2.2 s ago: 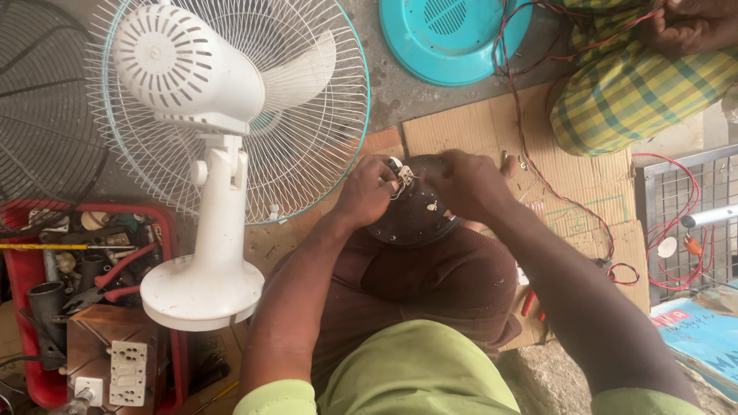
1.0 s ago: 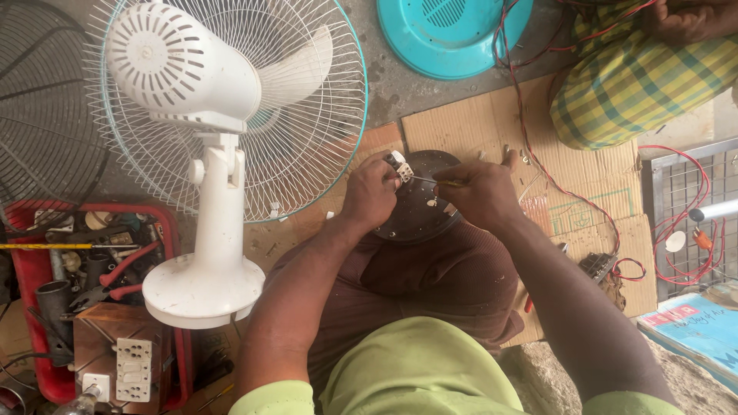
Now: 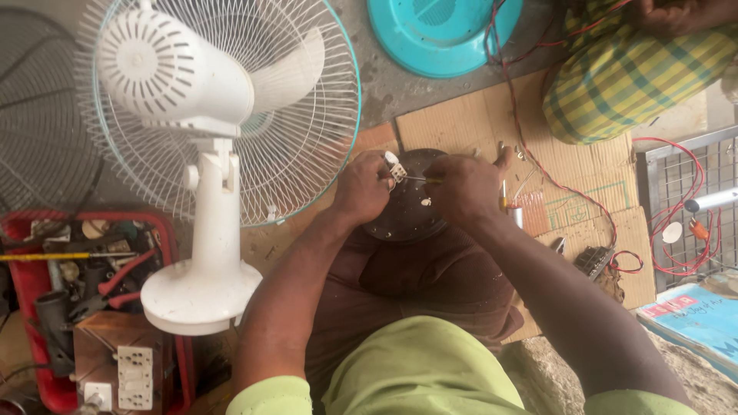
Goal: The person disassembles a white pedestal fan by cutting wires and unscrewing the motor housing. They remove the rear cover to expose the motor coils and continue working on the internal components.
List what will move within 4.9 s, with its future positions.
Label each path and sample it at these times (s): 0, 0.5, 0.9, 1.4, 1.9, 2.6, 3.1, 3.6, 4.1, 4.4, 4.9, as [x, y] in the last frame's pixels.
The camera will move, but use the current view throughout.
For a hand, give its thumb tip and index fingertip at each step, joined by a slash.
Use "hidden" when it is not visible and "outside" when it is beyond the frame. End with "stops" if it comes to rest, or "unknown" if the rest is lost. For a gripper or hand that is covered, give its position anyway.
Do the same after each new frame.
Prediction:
small yellow screwdriver: [430, 180] [431, 177] [440, 186] [437, 185] [432, 183] [427, 181] [424, 181] hidden hidden hidden [409, 163]
white capacitor with terminal block: [394, 165] [394, 164] [395, 163] [395, 164] [393, 165] [393, 164] [393, 163] [391, 169] [386, 166] [387, 168] [380, 169]
left hand: [395, 177]/[389, 172] [392, 185]/[389, 178] [402, 179]/[390, 176] [399, 180]/[393, 175] [399, 183]/[392, 173] [398, 185]/[393, 170] [399, 185]/[393, 172] [385, 181]/[386, 174] [379, 169]/[383, 159] [378, 163]/[381, 161] [379, 182]/[379, 181]
right hand: [420, 180]/[423, 173] [421, 176]/[424, 169] [431, 187]/[431, 178] [427, 184]/[426, 175] [424, 182]/[427, 178] [416, 176]/[425, 180] [417, 175]/[430, 186] [430, 192]/[437, 192] [372, 171]/[384, 174] [378, 205]/[381, 200] [391, 170]/[390, 158]

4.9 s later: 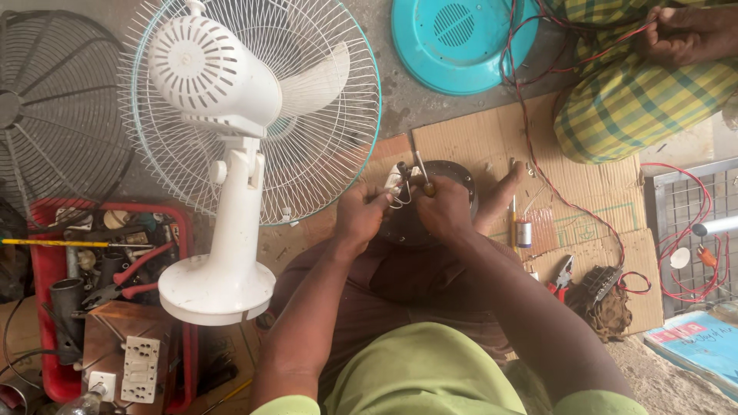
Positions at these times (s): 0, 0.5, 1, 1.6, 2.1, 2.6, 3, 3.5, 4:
small yellow screwdriver: [424, 175] [428, 174] [432, 172] [471, 186] [446, 194] [436, 195] [440, 191] stops
white capacitor with terminal block: [395, 180] [394, 183] [402, 170] [425, 176] [425, 173] stops
left hand: [393, 193]/[393, 191] [381, 217]/[365, 196] [406, 215]/[395, 173] [414, 181]/[405, 169] [418, 181]/[404, 167] [421, 180]/[406, 173] stops
right hand: [407, 180]/[405, 170] [393, 176]/[392, 172] [417, 175]/[414, 153] [470, 198]/[469, 181] [443, 194]/[444, 190] [435, 194]/[442, 213] [436, 185]/[446, 197] [438, 193]/[443, 183] [443, 202]/[445, 195]

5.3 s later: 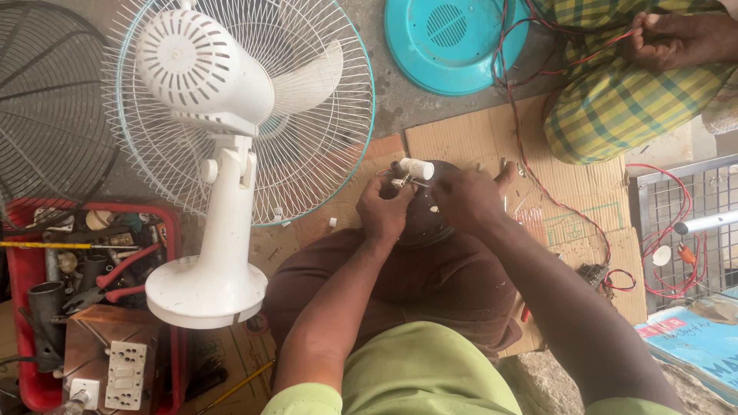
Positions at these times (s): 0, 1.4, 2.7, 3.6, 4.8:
small yellow screwdriver: [432, 188] [440, 187] [637, 220] [539, 255] [541, 250]
white capacitor with terminal block: [416, 169] [418, 172] [609, 214] [585, 202] [585, 202]
left hand: [414, 180]/[400, 174] [414, 191]/[402, 185] [388, 209]/[358, 195] [385, 195]/[385, 191] [353, 217]/[355, 219]
right hand: [430, 181]/[434, 191] [439, 187]/[441, 186] [606, 189]/[600, 200] [549, 222]/[554, 217] [525, 272]/[524, 273]

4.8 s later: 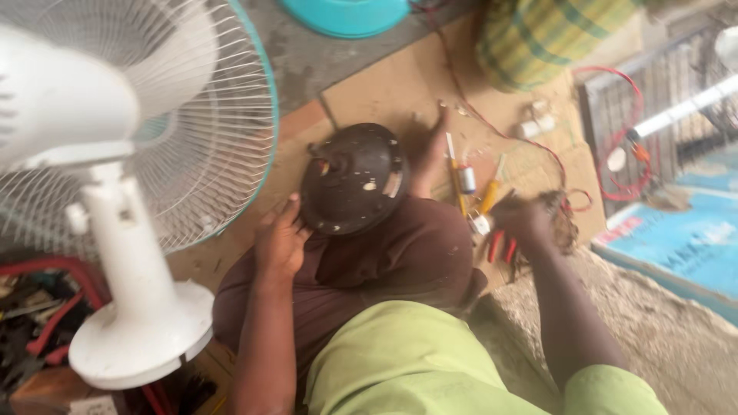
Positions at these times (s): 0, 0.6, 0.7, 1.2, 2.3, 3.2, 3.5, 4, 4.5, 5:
black round fan motor: [354, 179] [367, 167] [359, 163] [331, 115] stops
long yellow screwdriver with green handle: outside outside outside outside hidden [425, 250] [273, 293] [504, 189] [431, 179] [486, 106]
left hand: [294, 196]/[298, 195] [333, 173]/[342, 167] [340, 162]/[348, 155] [344, 144]/[345, 150] outside [336, 321]/[316, 286] [306, 297]/[289, 271] [351, 267]/[333, 236] [387, 249]/[369, 222] [347, 166]/[342, 172]
right hand: [486, 206]/[485, 206] [470, 242]/[460, 231] [481, 243]/[469, 233] [486, 147]/[486, 140] [485, 173]/[488, 170] [366, 299]/[345, 285] [545, 184]/[519, 182] [614, 142]/[587, 142] [471, 136]/[472, 133] [496, 178]/[494, 147]

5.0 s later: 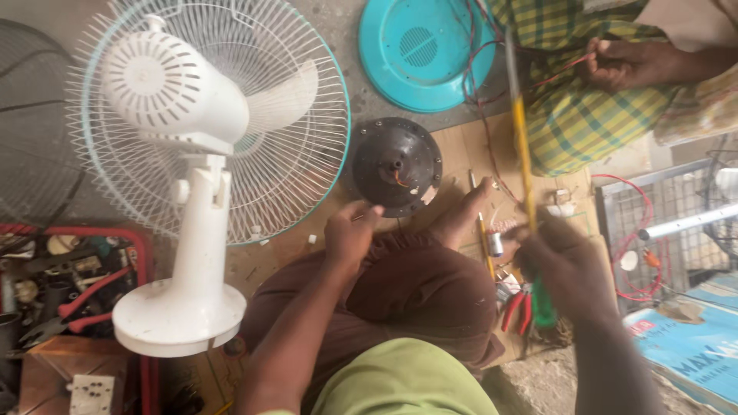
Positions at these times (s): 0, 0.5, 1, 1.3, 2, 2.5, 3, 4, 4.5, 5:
black round fan motor: [393, 167] [394, 169] [394, 174] [394, 175] [394, 175] [393, 175] [393, 172] [392, 201] stops
long yellow screwdriver with green handle: [526, 179] [569, 181] [536, 121] [522, 125] [501, 130] [502, 108] [505, 105] [506, 84] [480, 71] [491, 95]
left hand: [389, 213]/[383, 218] [384, 200]/[378, 193] [359, 190]/[356, 182] [358, 193]/[356, 186] [359, 194]/[357, 187] [359, 196]/[363, 192] [356, 183]/[359, 179] [392, 246]/[386, 243] [391, 267]/[386, 254] [385, 248]/[378, 230]
right hand: [522, 246]/[523, 221] [638, 250]/[642, 234] [598, 163]/[656, 139] [572, 159]/[626, 146] [547, 163]/[575, 147] [571, 90]/[562, 90] [580, 59]/[566, 63] [605, 63]/[593, 64] [575, 113]/[559, 96] [563, 35]/[546, 51]

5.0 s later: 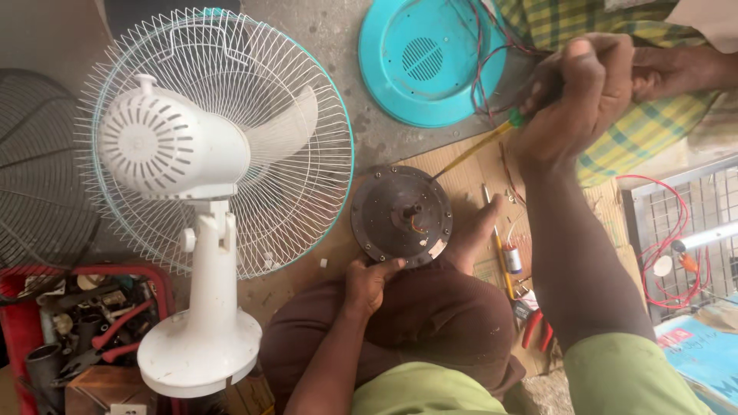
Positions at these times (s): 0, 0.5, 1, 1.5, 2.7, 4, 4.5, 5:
black round fan motor: [401, 217] [406, 226] [411, 248] [410, 254] [404, 221] [406, 206] stops
long yellow screwdriver with green handle: [498, 131] [523, 124] [552, 193] [542, 211] [482, 127] [492, 134] [574, 150] [590, 189]
left hand: [400, 263]/[393, 243] [393, 254]/[393, 245] [405, 295]/[407, 273] [404, 301]/[405, 278] [399, 259]/[395, 239] [363, 213]/[365, 220] [400, 237]/[375, 223] [380, 229]/[380, 229]
right hand: [582, 51]/[563, 69] [663, 65]/[622, 67] [631, 188]/[627, 211] [625, 225]/[614, 244] [577, 32]/[542, 56] [488, 148]/[499, 110] [612, 148]/[635, 102] [614, 195]/[700, 155]

